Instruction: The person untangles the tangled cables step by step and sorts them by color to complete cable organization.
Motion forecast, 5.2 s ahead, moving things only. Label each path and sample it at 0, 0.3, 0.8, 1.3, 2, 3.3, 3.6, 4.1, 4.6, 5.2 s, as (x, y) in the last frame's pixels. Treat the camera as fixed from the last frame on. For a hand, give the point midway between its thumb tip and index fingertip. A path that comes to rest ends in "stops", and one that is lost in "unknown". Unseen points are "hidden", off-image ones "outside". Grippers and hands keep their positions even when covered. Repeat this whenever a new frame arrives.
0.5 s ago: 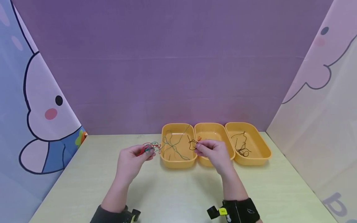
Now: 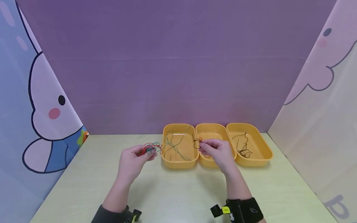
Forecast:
thin black cable: (197, 142) (205, 140) (222, 132) (240, 139) (246, 144) (245, 152) stops
right hand: (198, 142) (205, 138) (221, 131) (237, 133) (247, 140) (235, 129) (225, 130) (218, 137) (206, 139) (182, 143)

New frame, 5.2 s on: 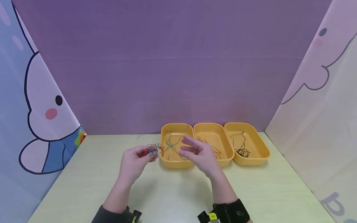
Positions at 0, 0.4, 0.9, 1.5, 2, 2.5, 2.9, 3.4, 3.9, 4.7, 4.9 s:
tangled bundle of colored cables: (155, 149) (157, 150) (158, 151) (157, 151) (155, 149) (152, 148) (147, 145) stops
thin green cable: hidden hidden (166, 149) (169, 150) (174, 149) (179, 147) (196, 140) (196, 140) (195, 140) (187, 137) (185, 136)
left hand: (156, 149) (158, 150) (159, 151) (158, 151) (156, 149) (154, 148) (149, 145) stops
right hand: (180, 143) (172, 146) (170, 148) (174, 151) (183, 147) (190, 144) (200, 140) (200, 141) (199, 141) (193, 136) (191, 136)

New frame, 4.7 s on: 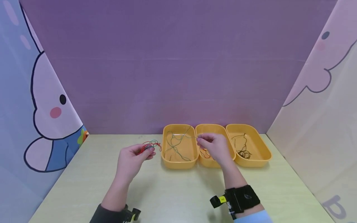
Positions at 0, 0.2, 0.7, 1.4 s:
thin green cable: (189, 138) (187, 137) (182, 139) (177, 148)
right hand: (195, 137) (193, 137) (187, 136) (179, 144)

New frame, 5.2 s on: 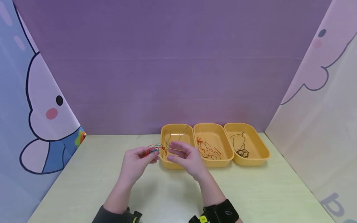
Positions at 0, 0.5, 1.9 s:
thin red cable: (163, 149) (164, 150) (173, 148)
right hand: (169, 148) (165, 150) (178, 148)

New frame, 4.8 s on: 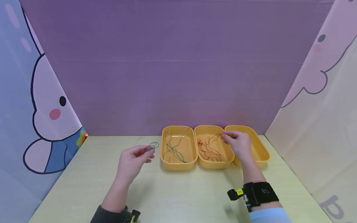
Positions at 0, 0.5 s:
right hand: (218, 133) (212, 137)

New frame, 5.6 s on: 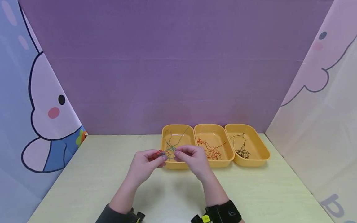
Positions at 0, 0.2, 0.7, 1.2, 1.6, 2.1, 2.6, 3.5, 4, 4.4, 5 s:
thin green cable: (171, 152) (172, 152) (179, 148) (183, 147) (185, 145) (183, 142) (180, 144) (178, 156) stops
left hand: (165, 154) (165, 154) (162, 152) (159, 150) stops
right hand: (174, 150) (176, 149) (185, 145) (190, 143) (191, 143) (188, 140) (184, 140) (182, 140) (196, 134) (214, 136) (215, 139)

